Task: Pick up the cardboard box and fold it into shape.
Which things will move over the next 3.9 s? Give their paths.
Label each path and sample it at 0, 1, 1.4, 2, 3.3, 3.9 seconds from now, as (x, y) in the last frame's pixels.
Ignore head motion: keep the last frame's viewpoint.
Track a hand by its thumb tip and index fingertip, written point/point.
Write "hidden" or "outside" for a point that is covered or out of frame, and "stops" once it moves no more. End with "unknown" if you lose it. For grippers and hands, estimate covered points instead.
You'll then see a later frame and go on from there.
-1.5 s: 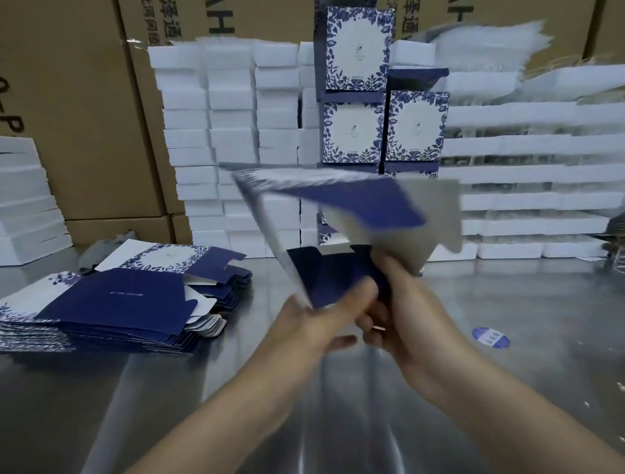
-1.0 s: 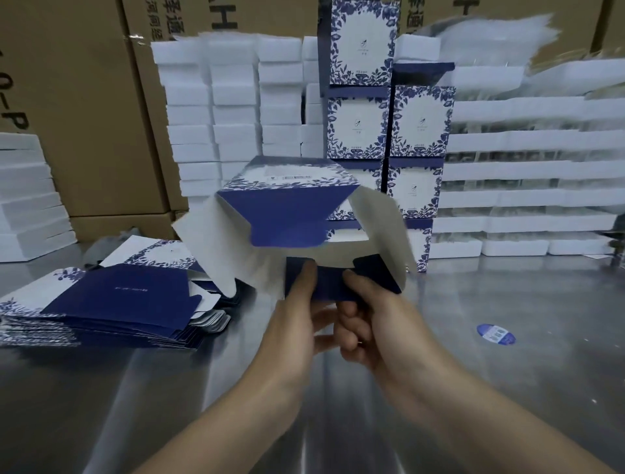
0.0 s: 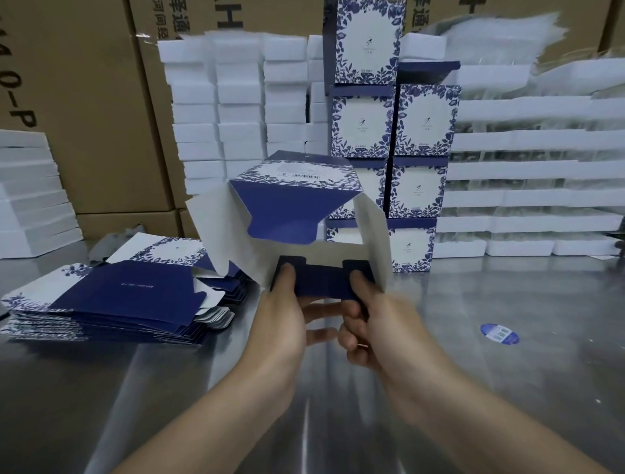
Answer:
navy floral cardboard box: (305, 225) (313, 219) (323, 224) (375, 208) (358, 205) (302, 218)
left hand: (288, 268)/(337, 277) (275, 253)/(299, 254) (283, 255)/(314, 255) (348, 280)/(340, 318) (323, 261)/(300, 298) (284, 258)/(282, 285)
right hand: (349, 275)/(355, 315) (356, 255)/(346, 259) (356, 248)/(367, 311) (375, 256)/(364, 313) (351, 258)/(374, 305) (338, 256)/(363, 278)

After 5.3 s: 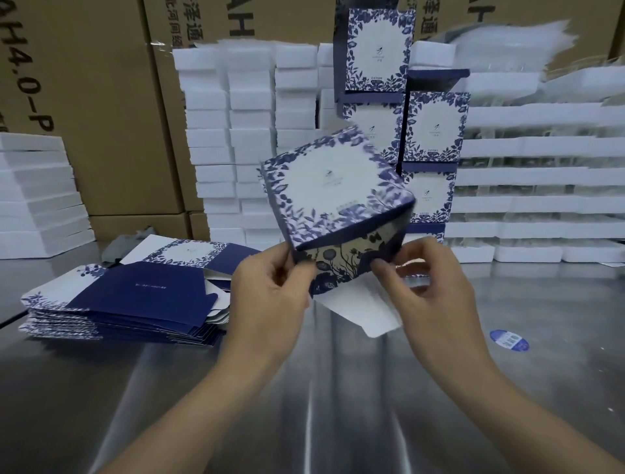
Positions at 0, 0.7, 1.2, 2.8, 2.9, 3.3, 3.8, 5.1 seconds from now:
navy floral cardboard box: (340, 213) (427, 186) (341, 226) (321, 209) (326, 235) (351, 228) (350, 195) (339, 251)
left hand: (310, 256)/(294, 287) (329, 272)/(327, 253) (340, 278)/(380, 307) unknown
right hand: (379, 261)/(393, 264) (394, 243)/(384, 261) (353, 275)/(326, 289) (397, 255)/(396, 300) (396, 255)/(397, 300) (392, 262)/(391, 254) (422, 234)/(400, 189) (364, 277)/(382, 238)

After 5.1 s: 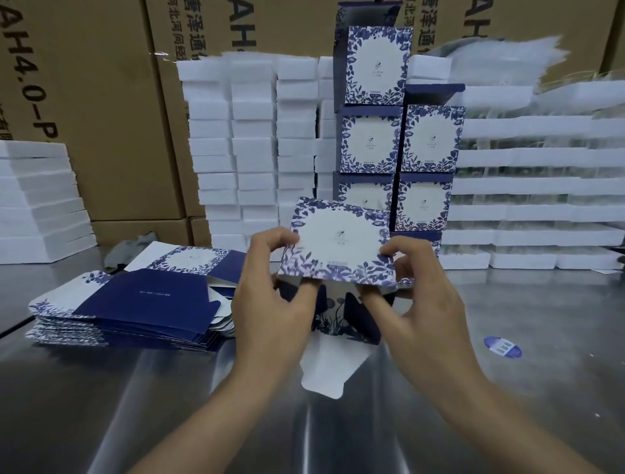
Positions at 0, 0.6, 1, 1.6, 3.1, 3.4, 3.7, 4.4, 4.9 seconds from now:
navy floral cardboard box: (339, 264) (355, 242) (350, 263) (348, 279) (338, 284) (328, 295) (331, 297) (341, 287) (367, 269)
left hand: (311, 275)/(298, 240) (305, 284)/(309, 225) (320, 310)/(337, 240) (320, 280)/(305, 226) (319, 262)/(293, 226) (306, 261)/(293, 243) (308, 264)/(296, 246) (330, 281)/(296, 236) (339, 302)/(353, 302)
right hand: (363, 289)/(380, 252) (419, 265)/(395, 226) (410, 293)/(382, 226) (377, 282)/(396, 229) (356, 298)/(379, 237) (347, 323)/(368, 249) (353, 306)/(371, 253) (352, 295)/(352, 281) (362, 302)/(368, 287)

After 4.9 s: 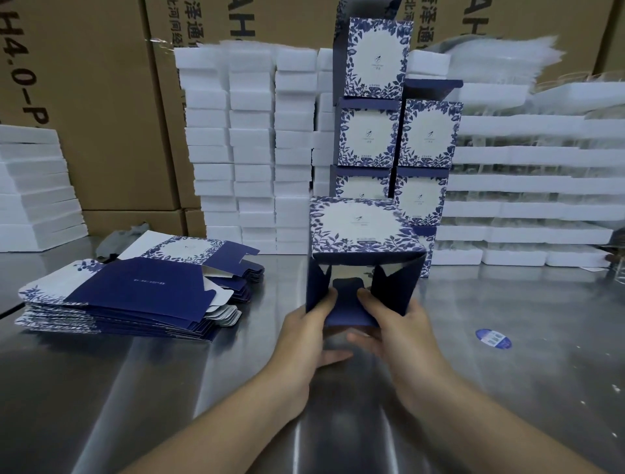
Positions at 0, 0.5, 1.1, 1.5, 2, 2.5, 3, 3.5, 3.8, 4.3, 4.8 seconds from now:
navy floral cardboard box: (363, 259) (353, 255) (347, 263) (342, 262) (350, 261) (341, 267) (352, 275) (343, 277) (347, 280) (346, 286) (353, 289)
left hand: (335, 292)/(349, 293) (340, 289)/(357, 319) (320, 298)/(353, 311) (320, 299)/(353, 310) (335, 303)/(363, 327) (319, 287)/(318, 270) (326, 286)/(312, 261) (330, 283)/(312, 267) (318, 275)/(308, 268) (331, 277)/(308, 273) (339, 282)/(315, 272)
right hand: (358, 292)/(364, 277) (342, 301)/(330, 324) (352, 307)/(355, 331) (353, 304)/(353, 330) (353, 287)/(349, 322) (371, 295)/(365, 295) (372, 287)/(363, 284) (358, 291)/(355, 284) (372, 284)/(360, 285) (360, 286)/(367, 283) (361, 282)/(372, 288)

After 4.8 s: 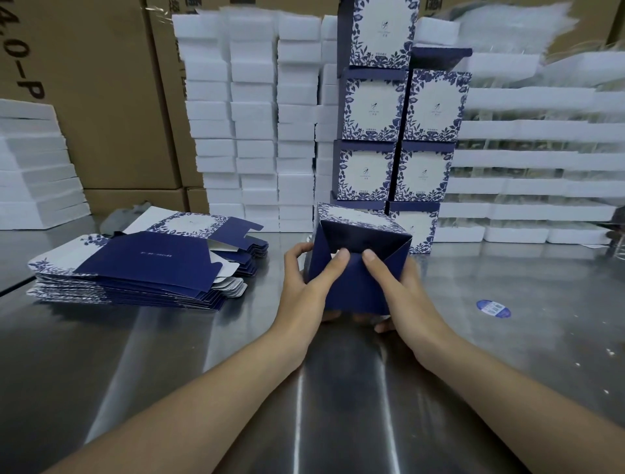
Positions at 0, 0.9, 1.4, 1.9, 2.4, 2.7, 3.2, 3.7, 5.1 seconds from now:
navy floral cardboard box: (358, 258) (358, 255) (350, 252) (363, 222) (353, 233) (343, 234) (384, 261) (401, 263) (351, 250)
left hand: (345, 250)/(321, 242) (346, 265)/(319, 241) (295, 233)/(316, 235) (296, 224)/(326, 229) (298, 229)/(313, 243) (267, 226)/(282, 257) (358, 258)/(371, 275) (383, 266)/(392, 225) (321, 260)/(304, 251)
right hand: (367, 250)/(377, 258) (357, 270)/(369, 256) (407, 227)/(367, 243) (376, 282)/(383, 239) (385, 236)/(368, 246) (401, 235)/(415, 226) unknown

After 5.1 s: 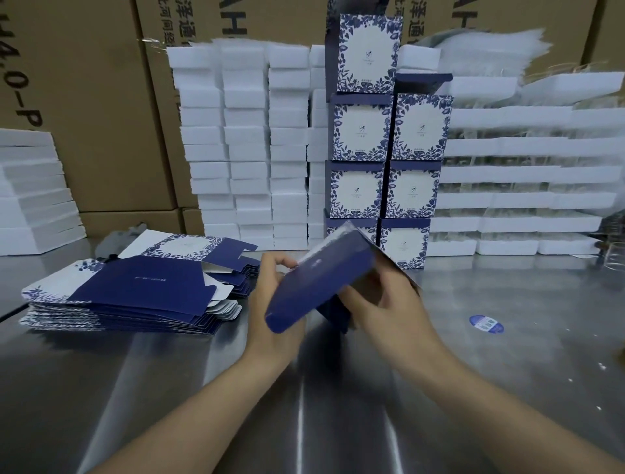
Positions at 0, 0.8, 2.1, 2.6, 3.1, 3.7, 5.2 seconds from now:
navy floral cardboard box: (342, 272) (348, 246) (308, 254) (314, 261) (351, 265) (374, 235) (333, 251)
left hand: (313, 282)/(296, 273) (324, 275)/(332, 328) (316, 282)/(349, 310) (302, 290)/(311, 290) (308, 267)/(308, 259) (345, 267)/(370, 310) (297, 270)/(293, 303)
right hand: (337, 287)/(333, 271) (335, 292)/(332, 317) (343, 292)/(329, 323) (394, 228)/(381, 227) (383, 285)/(400, 292) (352, 270)/(360, 302) (360, 286)/(380, 222)

